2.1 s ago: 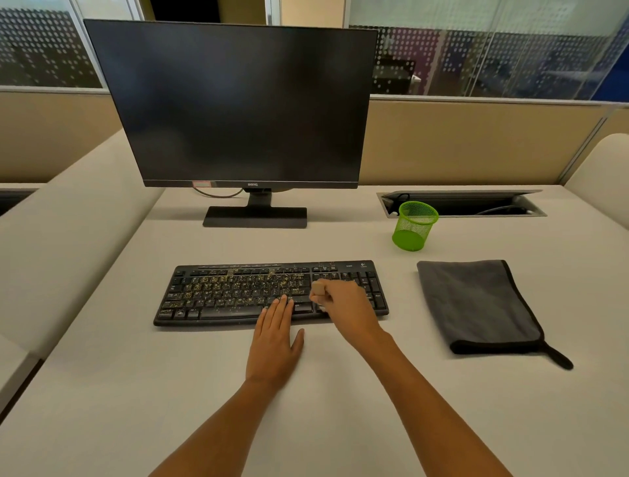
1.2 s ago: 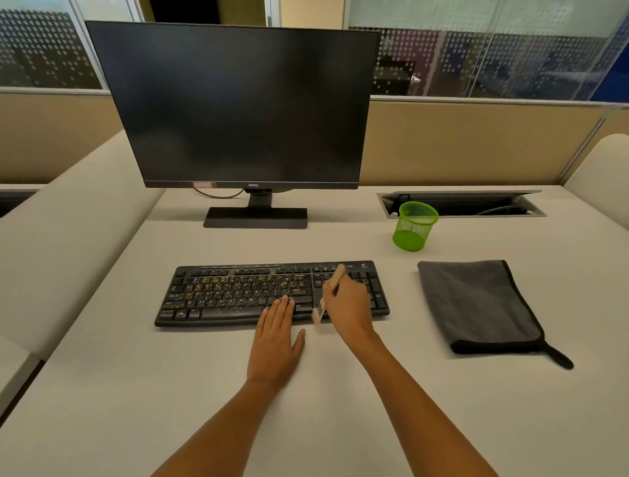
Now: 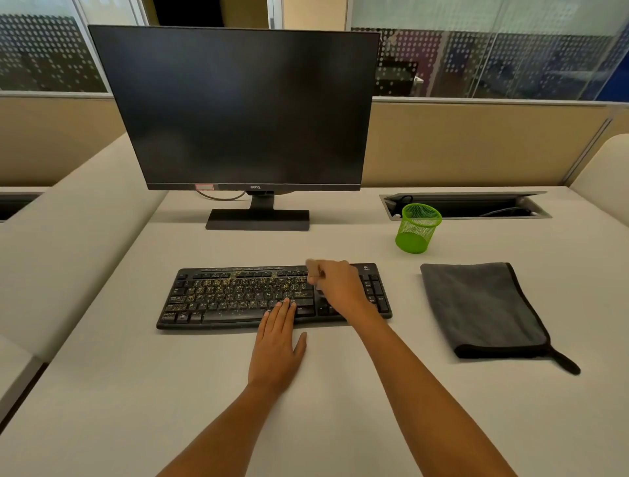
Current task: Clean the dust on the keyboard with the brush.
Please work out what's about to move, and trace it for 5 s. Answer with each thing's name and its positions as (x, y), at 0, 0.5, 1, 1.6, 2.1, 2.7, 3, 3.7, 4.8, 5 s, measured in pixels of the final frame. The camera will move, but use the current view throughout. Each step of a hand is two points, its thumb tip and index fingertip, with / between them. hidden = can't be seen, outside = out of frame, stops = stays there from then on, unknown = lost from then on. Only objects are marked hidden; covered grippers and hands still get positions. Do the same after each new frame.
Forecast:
small wooden-handled brush: (313, 271) (337, 281) (340, 281) (355, 293) (349, 287) (324, 275) (341, 254) (321, 257) (331, 266) (332, 271)
right hand: (312, 270)/(314, 273) (331, 284)/(333, 285) (334, 282)/(332, 281) (356, 268)/(360, 281) (351, 265)/(353, 280) (317, 270)/(317, 267) (342, 255)/(340, 264) (321, 253)/(327, 264) (327, 264)/(326, 267) (336, 259)/(334, 260)

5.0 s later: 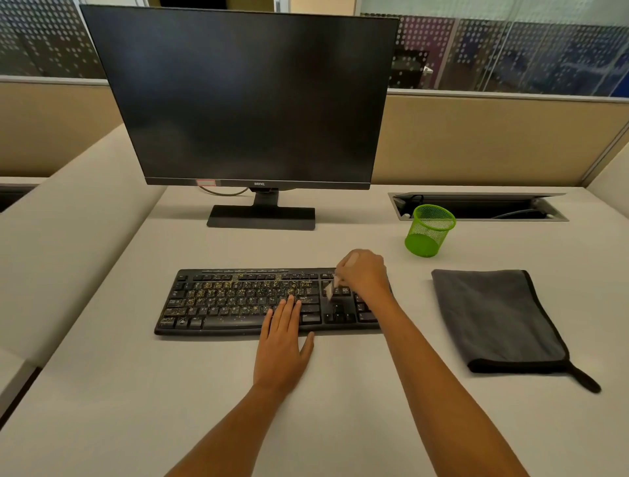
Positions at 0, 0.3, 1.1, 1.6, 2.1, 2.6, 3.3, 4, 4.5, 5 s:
small wooden-handled brush: (339, 276) (340, 269) (350, 264) (352, 266) (361, 264) (358, 277) (328, 260) (342, 255) (351, 243) (320, 254)
right hand: (344, 264)/(341, 265) (340, 264)/(336, 264) (351, 257)/(348, 259) (354, 261)/(350, 266) (362, 260)/(359, 263) (363, 273)/(363, 280) (331, 249)/(331, 256) (335, 256)/(338, 248) (343, 245)/(345, 237) (312, 255)/(315, 250)

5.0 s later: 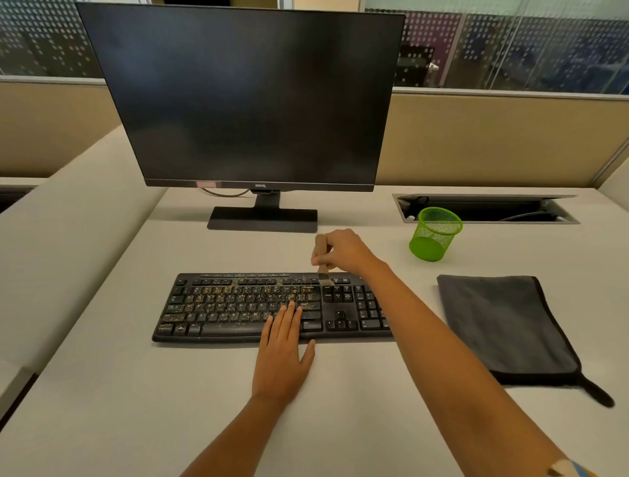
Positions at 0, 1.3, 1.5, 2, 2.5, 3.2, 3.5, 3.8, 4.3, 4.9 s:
small wooden-handled brush: (322, 259) (318, 258) (330, 254) (347, 257) (382, 259) (361, 260) (360, 292) (359, 272) (348, 275) (341, 273)
right hand: (314, 261)/(317, 255) (319, 257)/(323, 258) (323, 250)/(325, 245) (349, 262)/(348, 261) (377, 259)/(375, 255) (363, 256)/(359, 260) (362, 277)/(365, 282) (363, 270)/(359, 279) (348, 268)/(344, 271) (342, 269)/(335, 275)

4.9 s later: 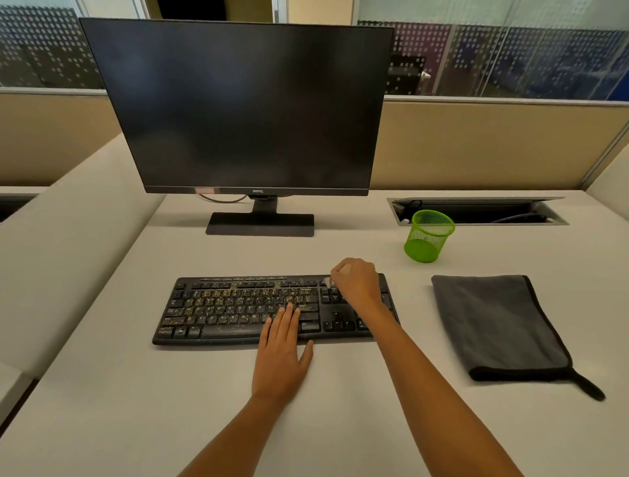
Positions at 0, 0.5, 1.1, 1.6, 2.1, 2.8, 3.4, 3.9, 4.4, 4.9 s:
small wooden-handled brush: (337, 274) (338, 275) (335, 289) (330, 270) (341, 267) (323, 265) (320, 277) (326, 272) (329, 291) (330, 308)
right hand: (338, 271)/(332, 276) (340, 272)/(337, 280) (342, 280)/(343, 290) (329, 270)/(331, 276) (344, 265)/(347, 264) (326, 259)/(322, 269) (322, 270)/(322, 279) (328, 268)/(325, 280) (332, 281)/(334, 289) (332, 303)/(326, 307)

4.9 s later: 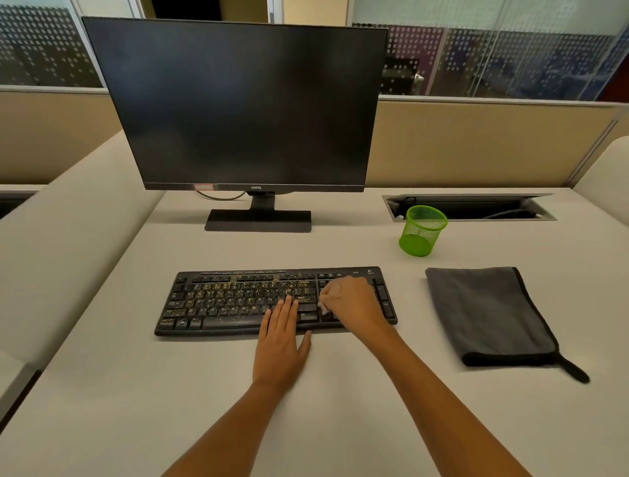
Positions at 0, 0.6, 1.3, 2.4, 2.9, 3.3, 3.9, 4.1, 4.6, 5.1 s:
small wooden-handled brush: (328, 298) (328, 315) (311, 319) (334, 309) (303, 314) (323, 315) (347, 287) (307, 290) (308, 290) (326, 259)
left hand: (308, 332)/(294, 306) (304, 336)/(290, 310) (293, 346)/(281, 317) (294, 343)/(283, 314) (293, 346)/(282, 316) (284, 344)/(274, 306) (284, 340)/(269, 311) stops
right hand: (330, 292)/(324, 297) (319, 322)/(316, 322) (300, 327)/(299, 325) (322, 319)/(320, 316) (293, 321)/(289, 320) (326, 315)/(317, 320) (343, 293)/(340, 293) (309, 298)/(309, 296) (304, 299)/(305, 301) (323, 256)/(323, 260)

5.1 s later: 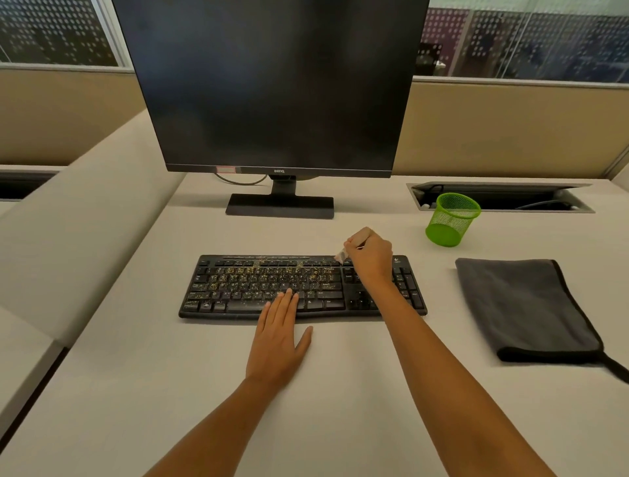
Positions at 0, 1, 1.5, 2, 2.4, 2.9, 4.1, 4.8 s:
small wooden-handled brush: (354, 245) (354, 262) (355, 278) (328, 279) (312, 255) (318, 272) (335, 273) (345, 278)
left hand: (311, 325)/(295, 293) (309, 322)/(294, 299) (268, 312)/(255, 292) (207, 318)/(181, 289) stops
right hand: (351, 242)/(350, 247) (356, 260)/(349, 266) (358, 274)/(350, 281) (332, 287)/(330, 290) (311, 255)/(307, 257) (321, 261)/(320, 274) (349, 262)/(339, 281) (345, 272)/(348, 282)

